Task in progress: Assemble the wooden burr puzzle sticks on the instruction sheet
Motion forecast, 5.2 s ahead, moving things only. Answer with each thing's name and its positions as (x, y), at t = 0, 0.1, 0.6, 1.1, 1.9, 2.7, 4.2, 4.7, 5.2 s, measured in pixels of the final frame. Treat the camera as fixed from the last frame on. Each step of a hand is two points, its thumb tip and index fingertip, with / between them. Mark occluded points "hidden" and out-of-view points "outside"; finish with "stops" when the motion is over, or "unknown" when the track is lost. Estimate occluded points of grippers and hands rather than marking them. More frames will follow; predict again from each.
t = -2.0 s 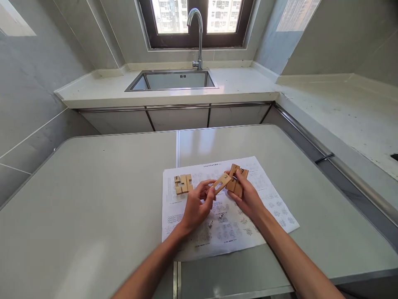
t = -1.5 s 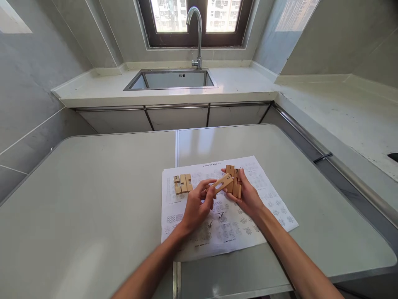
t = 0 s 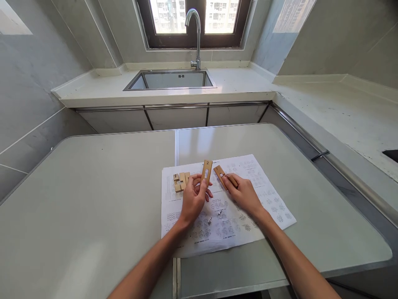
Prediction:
flat wooden slat with closed slot: (206, 174) (207, 174) (208, 174) (211, 174) (213, 175) (207, 172) (219, 181) (216, 178) (207, 172)
flat notched wooden slat: (231, 180) (230, 182) (230, 183) (231, 177) (220, 179) (217, 178) (215, 176) (214, 175) (206, 172)
left hand: (208, 178)/(204, 178) (208, 179)/(205, 178) (208, 180)/(206, 179) (210, 181)/(208, 181) (213, 183)/(211, 184) (204, 180)/(203, 181) (212, 187)/(212, 188) (212, 185)/(210, 186) (207, 179)/(204, 182)
right hand: (223, 178)/(223, 185) (222, 181)/(222, 184) (223, 181)/(226, 180) (233, 170)/(224, 175) (219, 181)/(220, 191) (224, 180)/(228, 196) (218, 185)/(223, 199) (218, 187)/(222, 193) (219, 186)/(221, 178)

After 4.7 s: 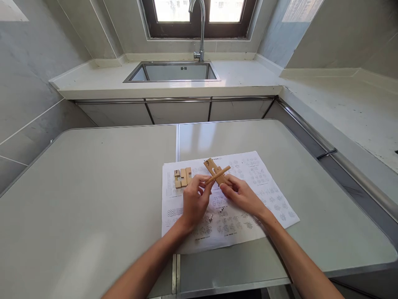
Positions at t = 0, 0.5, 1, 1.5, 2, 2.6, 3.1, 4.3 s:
flat wooden slat with closed slot: (218, 174) (209, 168) (220, 177) (225, 176) (219, 176) (222, 178) (225, 181) (224, 189)
flat notched wooden slat: (216, 172) (208, 168) (217, 173) (220, 175) (218, 173) (220, 175) (221, 177) (223, 186)
flat notched wooden slat: (222, 177) (222, 177) (232, 180) (239, 168) (236, 168) (229, 178) (229, 182) (229, 192)
left hand: (214, 182)/(212, 182) (209, 175)/(205, 178) (215, 182)/(211, 185) (216, 184)/(214, 185) (215, 182)/(212, 183) (218, 184)/(213, 185) (222, 187)/(214, 172) (216, 180)/(217, 185)
right hand: (220, 184)/(224, 190) (221, 183)/(223, 175) (226, 181)/(228, 185) (244, 164)/(248, 174) (241, 169)/(242, 176) (233, 174)/(239, 184) (234, 178)/(242, 189) (232, 184)/(236, 191)

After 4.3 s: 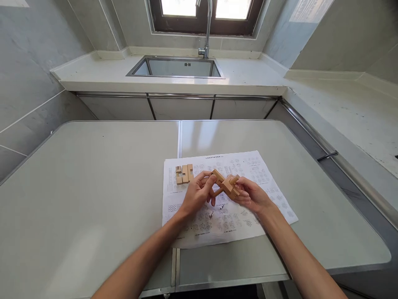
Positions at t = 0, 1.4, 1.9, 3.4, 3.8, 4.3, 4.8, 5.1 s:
flat wooden slat with closed slot: (225, 186) (227, 187) (227, 187) (256, 160) stops
flat notched wooden slat: (224, 183) (224, 182) (226, 184) (256, 160) stops
flat notched wooden slat: (230, 189) (231, 185) (232, 184) (256, 162) stops
left hand: (218, 176)/(218, 182) (234, 203)/(219, 168) (231, 200)/(222, 173) (189, 185)/(191, 178) (188, 186)/(183, 167) (189, 186)/(184, 165) (189, 184)/(185, 163) (192, 183)/(189, 162)
right hand: (233, 182)/(236, 188) (227, 178)/(234, 188) (228, 179)/(235, 188) (235, 171)/(238, 173) (224, 175)/(228, 179) (216, 181)/(219, 185) stops

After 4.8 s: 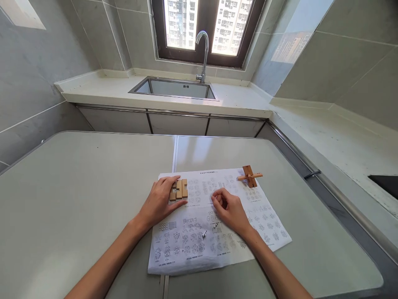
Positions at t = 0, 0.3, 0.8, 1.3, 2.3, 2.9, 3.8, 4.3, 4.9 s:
pale notched wooden block: (173, 191) (174, 191) (182, 204) (186, 206) (185, 199) (193, 206) (191, 200) (190, 197) (197, 204)
pale notched wooden block: (178, 189) (180, 190) (189, 204) (189, 195) stops
pale notched wooden block: (185, 189) (185, 189) (194, 203) (202, 207) (207, 208) (207, 212) (199, 213) (206, 197) (207, 196)
left hand: (185, 200)/(181, 178) (188, 199)/(185, 177) (189, 220)/(191, 192) (192, 226)/(193, 196) (193, 214)/(190, 189) (200, 217)/(198, 193) (204, 221)/(205, 205) (192, 198)/(192, 181) (198, 208)/(208, 203)
right hand: (212, 199)/(214, 202) (213, 199)/(214, 202) (206, 211)/(206, 207) (196, 219)/(200, 211) (214, 205)/(207, 209) (201, 220)/(208, 218) (195, 222)/(202, 221) (207, 201)/(211, 200) (211, 199)/(206, 198)

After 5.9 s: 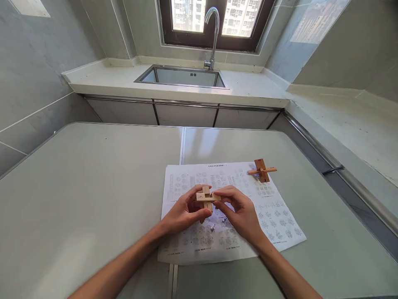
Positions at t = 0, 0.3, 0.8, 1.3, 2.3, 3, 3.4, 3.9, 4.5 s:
pale notched wooden block: (207, 200) (208, 202) (208, 205) (207, 209) (209, 204) (210, 206) (209, 205) (191, 184) (197, 189)
pale notched wooden block: (198, 187) (198, 187) (198, 187) (198, 187) (198, 187) (198, 187) (198, 187) (200, 195) (216, 196)
pale notched wooden block: (208, 197) (208, 199) (210, 198) (210, 200) (207, 198) (208, 200) (207, 199) (188, 180) (195, 185)
left hand: (213, 211)/(214, 193) (215, 213)/(214, 191) (204, 194)/(212, 194) (204, 196)/(209, 199) (217, 218)/(214, 199) (217, 221)/(215, 199) (217, 220)/(214, 200) (199, 188)/(192, 175) (206, 198)/(198, 178)
right hand: (215, 203)/(214, 197) (216, 203)/(213, 196) (216, 202)/(212, 195) (215, 205)/(211, 198) (216, 201)/(213, 196) (217, 202)/(213, 197) (216, 202)/(213, 197) (206, 212)/(199, 197) (214, 200)/(213, 191)

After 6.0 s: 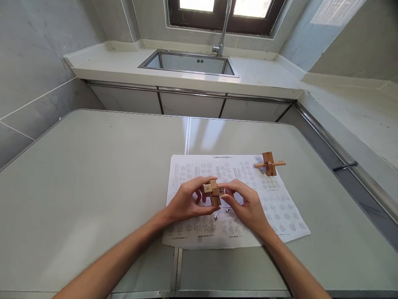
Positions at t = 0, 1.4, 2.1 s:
pale notched wooden block: (215, 194) (251, 167) (254, 165)
pale notched wooden block: (216, 191) (252, 168) (254, 166)
pale notched wooden block: (210, 189) (253, 166) (256, 164)
left hand: (219, 208)/(219, 180) (213, 193)/(213, 181) (215, 192)/(214, 197)
right hand: (224, 194)/(218, 189) (253, 168)/(257, 170) (219, 187)/(220, 191)

